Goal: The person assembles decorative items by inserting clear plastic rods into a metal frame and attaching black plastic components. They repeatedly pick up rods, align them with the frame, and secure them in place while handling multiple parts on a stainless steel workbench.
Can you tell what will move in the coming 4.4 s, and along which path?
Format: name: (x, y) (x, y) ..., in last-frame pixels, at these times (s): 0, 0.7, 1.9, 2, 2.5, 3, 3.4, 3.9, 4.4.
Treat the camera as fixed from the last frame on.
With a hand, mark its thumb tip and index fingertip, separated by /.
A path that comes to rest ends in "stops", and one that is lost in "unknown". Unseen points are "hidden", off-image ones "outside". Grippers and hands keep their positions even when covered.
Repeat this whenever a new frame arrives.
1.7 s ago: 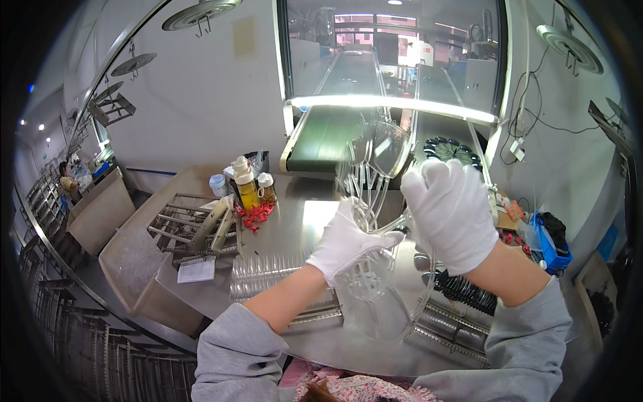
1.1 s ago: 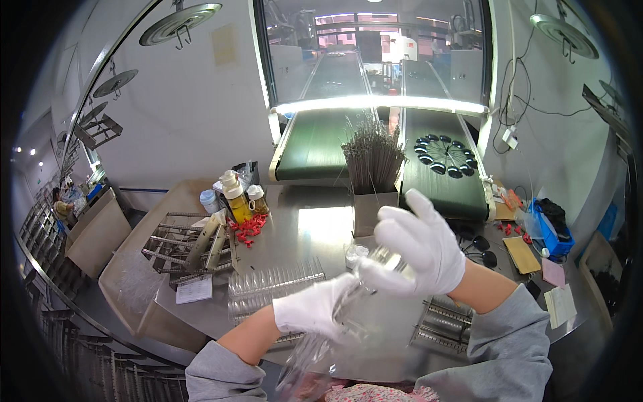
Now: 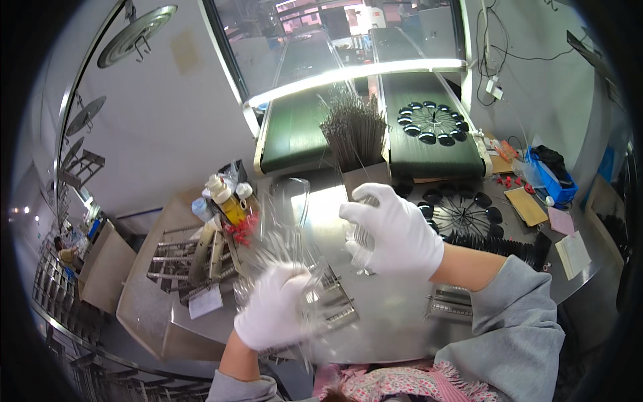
clear plastic lens sprue bundle: (286, 269) (309, 323) (314, 310) (306, 323) (315, 277) (324, 340) (313, 339) (266, 352) (113, 249)
stack of clear lenses: (360, 239) (336, 264) (349, 248) (349, 246) (348, 240) (341, 266) (337, 281) (318, 290) (331, 285)
left hand: (337, 319)/(326, 288) (344, 375)/(338, 337) (284, 328)/(265, 251) (288, 314)/(297, 266) (339, 317)/(336, 280) (335, 367)/(349, 334) (331, 374)/(345, 344) (297, 398)/(299, 356) (254, 302)/(183, 263)
right hand: (352, 246)/(345, 215) (335, 264)/(334, 238) (334, 257)/(327, 220) (316, 289)/(301, 279) (347, 266)/(347, 252) (341, 282)/(328, 256) (339, 291)/(324, 254) (319, 306)/(303, 276) (325, 296)/(309, 267)

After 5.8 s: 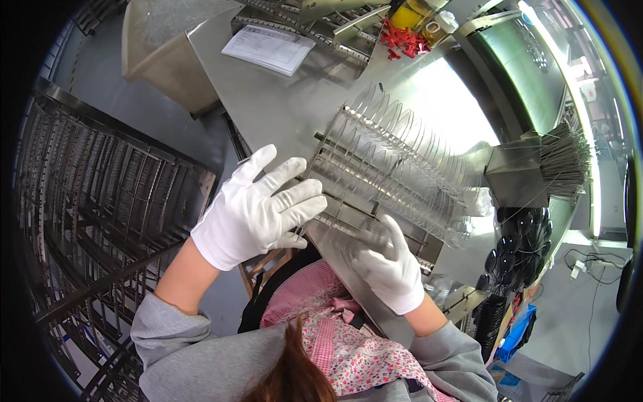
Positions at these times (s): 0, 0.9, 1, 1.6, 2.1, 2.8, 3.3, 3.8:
stack of clear lenses: (370, 237) (424, 282) (430, 282) (416, 335) (477, 203) (389, 248) hidden hidden
left hand: (297, 238)/(320, 198) (369, 327)/(414, 278) (409, 340)/(429, 277) (415, 330)/(445, 314) (356, 289)/(356, 251) (317, 259)/(349, 204) (338, 288)/(383, 221) (388, 287)/(428, 257)
right hand: (361, 260)/(362, 258) (417, 288)/(426, 275) (419, 289)/(426, 278) (404, 355)/(403, 301) (485, 198)/(506, 191) (380, 272)/(384, 267) (411, 293)/(427, 273) (439, 287)/(461, 270)

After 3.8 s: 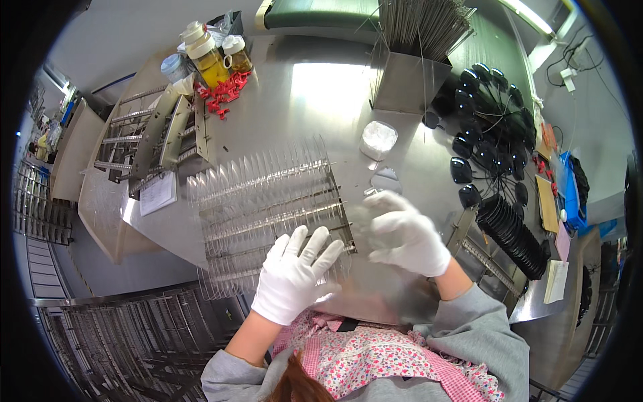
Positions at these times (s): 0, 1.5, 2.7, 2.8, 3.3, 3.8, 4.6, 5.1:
thin metal rod: hidden hidden (200, 275) (213, 268) (201, 261) hidden hidden (205, 263)
left hand: (332, 287)/(335, 243) (197, 298)/(160, 282) (157, 280)/(167, 270) (177, 267)/(180, 259) (151, 273)/(155, 271) (228, 258)/(236, 265) (222, 267)/(232, 266) (159, 270)/(172, 274)
right hand: (373, 259)/(374, 231) outside (282, 314)/(251, 268) (283, 311)/(256, 265) (273, 304)/(233, 269) (263, 314)/(226, 272) (332, 252)/(319, 210) (275, 279)/(257, 247)

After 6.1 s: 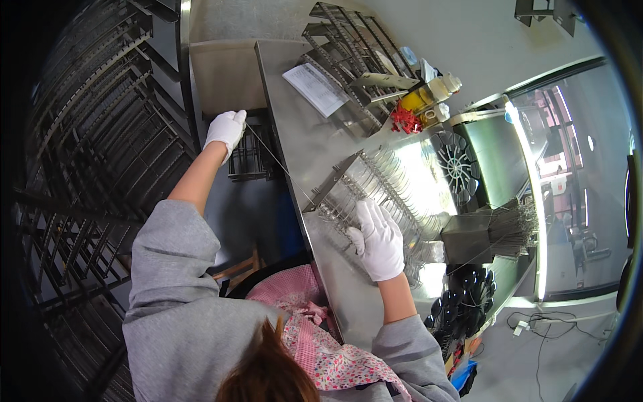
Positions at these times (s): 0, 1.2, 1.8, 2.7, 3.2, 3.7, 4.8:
metal rack of clear lenses: (367, 206) (369, 215) (384, 237) (177, 195) (150, 152) hidden hidden
left hand: (245, 111)/(243, 128) (309, 197)/(295, 198) (351, 300)/(345, 299) (159, 215)/(146, 175) (140, 144)/(129, 118) (143, 136)/(126, 109) (280, 193)/(277, 176)
right hand: (343, 229)/(357, 200) (397, 268)/(409, 244) (362, 281)/(362, 263) (330, 267)/(335, 238) (332, 288)/(338, 272) (319, 284)/(320, 283) (451, 305)/(446, 310)

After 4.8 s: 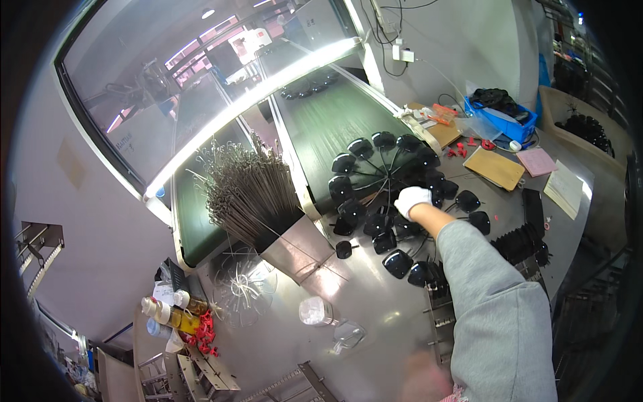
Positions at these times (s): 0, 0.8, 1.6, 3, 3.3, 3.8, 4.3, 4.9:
spoked wheel of black lenses: (387, 181) (293, 377) (294, 396) outside outside outside outside outside
spoked wheel of black lenses: (432, 229) (436, 234) (430, 243) outside outside outside outside outside
left hand: outside (282, 398)/(250, 350) outside/(249, 366) outside/(307, 400) outside outside outside outside
right hand: (396, 203)/(406, 204) (420, 217)/(417, 207) (481, 266)/(473, 227) outside outside outside outside outside

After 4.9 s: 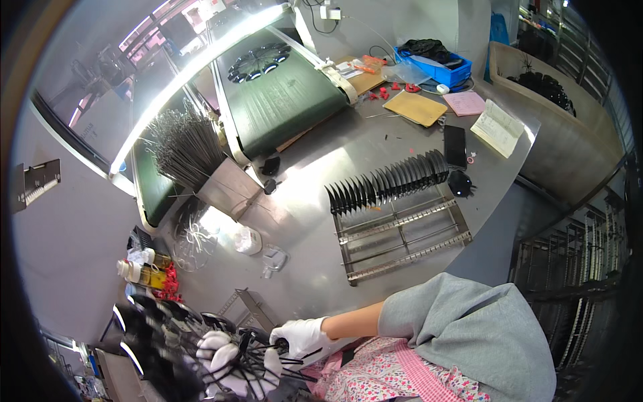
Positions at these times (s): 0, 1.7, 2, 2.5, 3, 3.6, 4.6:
spoked wheel of black lenses: (239, 360) (231, 364) (244, 355) (265, 339) (265, 342) (283, 343) hidden
spoked wheel of black lenses: (242, 355) (231, 361) (245, 352) (268, 336) (268, 339) (284, 340) hidden
stack of black lenses: (282, 347) hidden (328, 275) stops
stack of black lenses: hidden hidden (266, 294) (245, 264) (239, 263) (228, 310) (416, 221)
left hand: (269, 356)/(225, 345) (226, 387)/(218, 356) (236, 374)/(234, 344) (242, 349)/(251, 321) (256, 352)/(268, 325) (284, 353)/(297, 328) (388, 199)/(335, 143)
right hand: (288, 368)/(273, 346) (314, 283)/(298, 272) (269, 299)/(256, 284) (265, 273)/(251, 267) (248, 281)/(232, 282) (252, 312)/(238, 310) (394, 226)/(411, 189)

